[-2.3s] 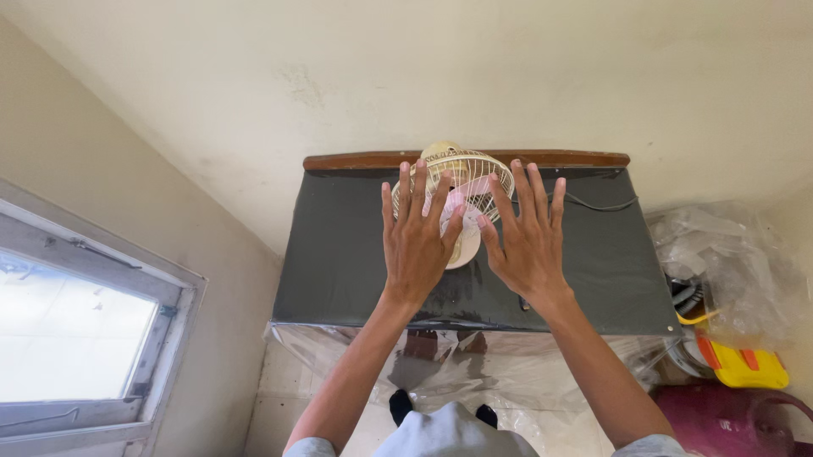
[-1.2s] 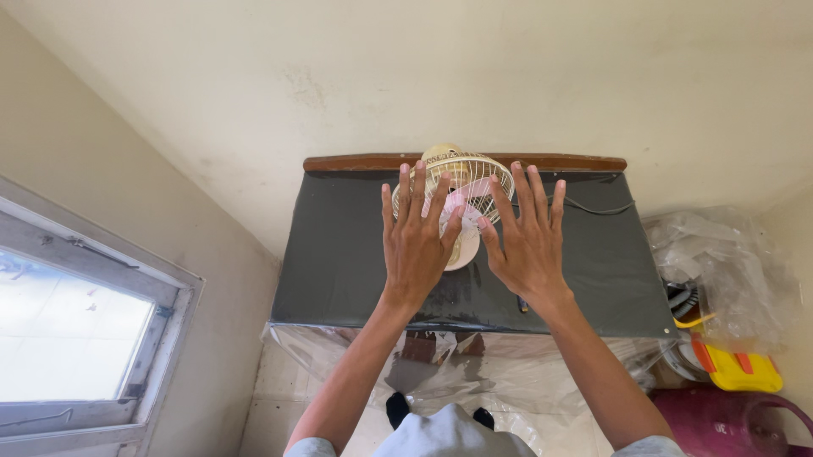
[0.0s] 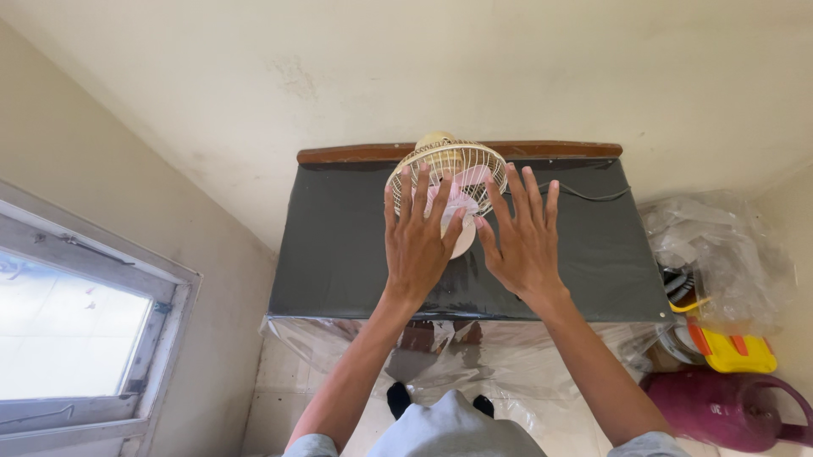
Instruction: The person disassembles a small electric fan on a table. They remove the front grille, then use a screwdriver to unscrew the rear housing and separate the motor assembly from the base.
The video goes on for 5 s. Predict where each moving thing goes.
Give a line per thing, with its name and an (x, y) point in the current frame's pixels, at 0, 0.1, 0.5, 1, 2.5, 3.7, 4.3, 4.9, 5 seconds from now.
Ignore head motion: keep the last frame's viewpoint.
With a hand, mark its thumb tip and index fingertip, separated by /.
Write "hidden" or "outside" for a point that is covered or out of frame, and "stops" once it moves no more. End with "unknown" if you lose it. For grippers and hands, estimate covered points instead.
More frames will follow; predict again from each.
white wire front fan grille: (450, 185) (450, 185) (450, 185) (450, 185) (450, 185) (468, 194) (466, 193) (480, 195) (479, 195)
small cream fan with pink blades: (445, 187) (445, 187) (445, 187) (445, 187) (445, 187) (461, 196) (460, 196) (474, 197) (473, 197)
blue-handled screwdriver: (523, 290) (523, 290) (523, 290) (523, 290) (537, 271) (533, 206) (529, 203) (540, 209) (538, 209)
left hand: (461, 213)/(447, 177) (466, 220)/(452, 183) (470, 279)/(461, 250) (463, 289)/(455, 267) (444, 281)/(432, 263) (439, 193)/(400, 170) (439, 191)/(412, 169) (452, 189)/(425, 164) (451, 189)/(424, 165)
right hand: (478, 220)/(490, 180) (480, 227)/(490, 189) (500, 263)/(507, 234) (522, 289)/(528, 267) (518, 289)/(522, 274) (489, 204)/(527, 156) (481, 217)/(521, 166) (493, 217)/(537, 171) (493, 218)/(539, 172)

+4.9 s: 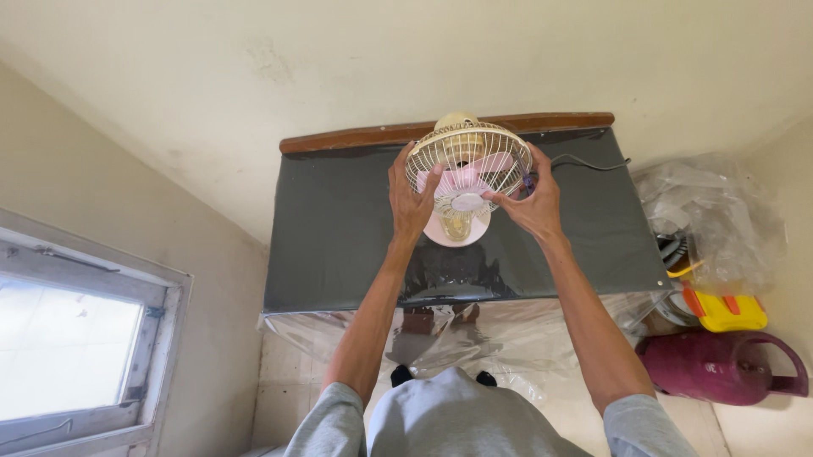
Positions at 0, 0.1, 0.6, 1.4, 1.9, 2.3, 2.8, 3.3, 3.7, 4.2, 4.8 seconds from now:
blue-handled screwdriver: (528, 182) (527, 182) (527, 179) (526, 163) (525, 152) (526, 153) hidden hidden hidden hidden hidden
left hand: (440, 167)/(411, 142) (438, 167)/(409, 143) (442, 166)/(403, 135) (470, 164)/(440, 122) (467, 166)/(444, 124) stops
right hand: (484, 194)/(528, 144) (484, 195)/(529, 144) (507, 180)/(523, 147) (515, 161)/(506, 131) (514, 164)/(504, 132) (516, 168)/(507, 134) (518, 157)/(507, 129) (516, 171)/(504, 132) (519, 166)/(500, 125) (518, 142)/(493, 127) (518, 152)/(502, 132)

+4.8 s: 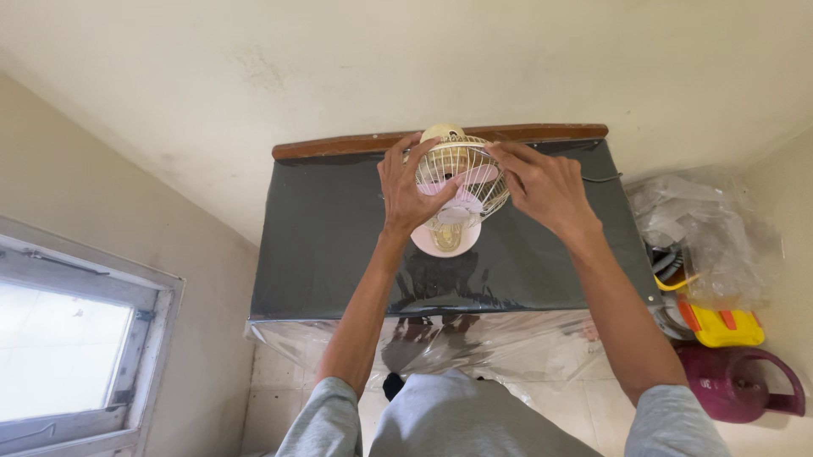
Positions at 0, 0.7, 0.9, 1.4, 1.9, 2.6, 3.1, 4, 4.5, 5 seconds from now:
blue-handled screwdriver: hidden hidden hidden hidden (520, 162) (517, 169) (511, 175) (526, 133) (535, 108) (518, 94)
left hand: (459, 183)/(436, 142) (455, 173)/(433, 140) (453, 172)/(432, 140) (453, 164)/(437, 136) (452, 165)/(436, 140) (450, 161)/(435, 142) (450, 158)/(437, 143) (446, 167)/(436, 148) stops
right hand: (507, 168)/(490, 147) (501, 171)/(485, 149) (499, 171)/(484, 147) (499, 168)/(483, 140) (502, 170)/(487, 143) (498, 176)/(484, 150) (501, 181)/(488, 152) (511, 173)/(483, 145) (505, 144)/(492, 139) (499, 136)/(480, 137)

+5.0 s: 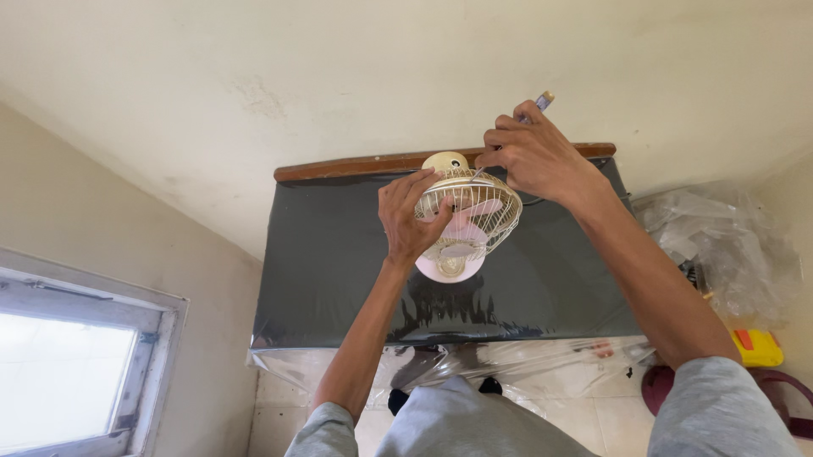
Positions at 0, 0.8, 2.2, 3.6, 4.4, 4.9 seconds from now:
blue-handled screwdriver: (521, 124) (517, 221) hidden hidden hidden hidden
left hand: (450, 198)/(439, 176) (448, 194)/(438, 173) (459, 181)/(440, 176) (457, 214)/(421, 172) (458, 218)/(423, 177) (430, 212)/(395, 181)
right hand: (502, 166)/(483, 167) (509, 217)/(499, 192) (529, 213)/(511, 184) (538, 203)/(503, 185) (538, 218)/(523, 199) (514, 206)/(493, 187)

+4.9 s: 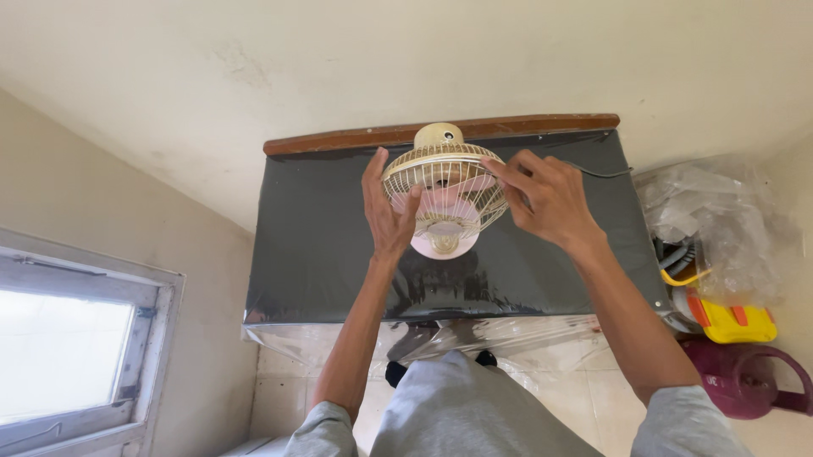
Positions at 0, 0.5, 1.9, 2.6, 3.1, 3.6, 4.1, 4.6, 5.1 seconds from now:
blue-handled screwdriver: hidden hidden hidden (538, 195) (523, 231) (521, 235) hidden hidden hidden
left hand: (419, 188)/(383, 155) (425, 204)/(392, 163) (423, 202)/(388, 164) (419, 202)/(417, 179) (440, 219)/(422, 183) (454, 233)/(421, 183) (451, 234)/(395, 178) stops
right hand: (506, 181)/(483, 161) (474, 182)/(451, 158) (509, 180)/(489, 154) (537, 199)/(540, 178) (521, 236)/(524, 221) (516, 233)/(520, 224) (488, 224)/(515, 184) (471, 224)/(506, 183) (467, 227)/(508, 186)

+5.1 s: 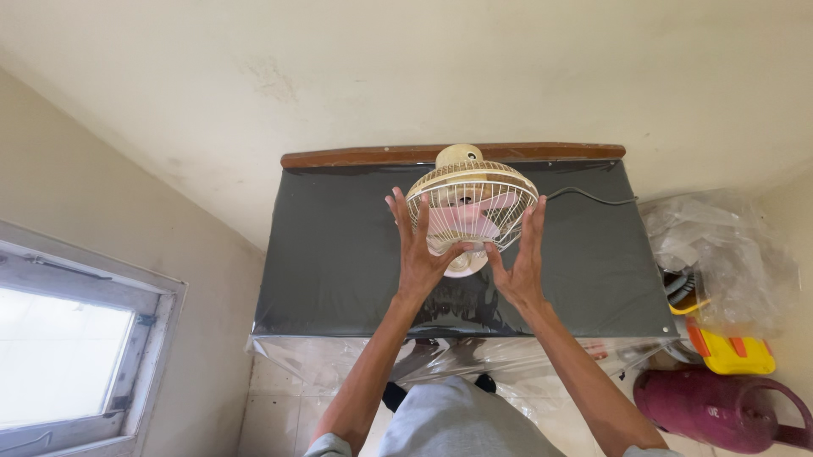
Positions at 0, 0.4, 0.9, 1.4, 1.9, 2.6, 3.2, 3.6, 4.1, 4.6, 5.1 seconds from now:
white wire front fan grille: (471, 213) (470, 216) (470, 219) (470, 219) (470, 220) (475, 224) (476, 235) (472, 251) (424, 294) (339, 286) (286, 254)
left hand: (471, 251)/(425, 197) (470, 251)/(423, 199) (470, 254)/(424, 203) (470, 256)/(424, 204) (471, 257)/(425, 204) (474, 256)/(432, 205) (474, 268)/(416, 209) (393, 239)/(392, 219) (337, 290)/(342, 263) (265, 320)/(248, 281) (234, 267)/(214, 252)
right hand: (485, 246)/(529, 208) (487, 247)/(529, 209) (487, 247)/(530, 211) (487, 248)/(530, 212) (487, 247)/(531, 212) (491, 251)/(537, 216) (490, 261)/(550, 221) (492, 277)/(552, 229) (450, 318)/(497, 272) (371, 301)/(395, 257) (340, 259)/(339, 216)

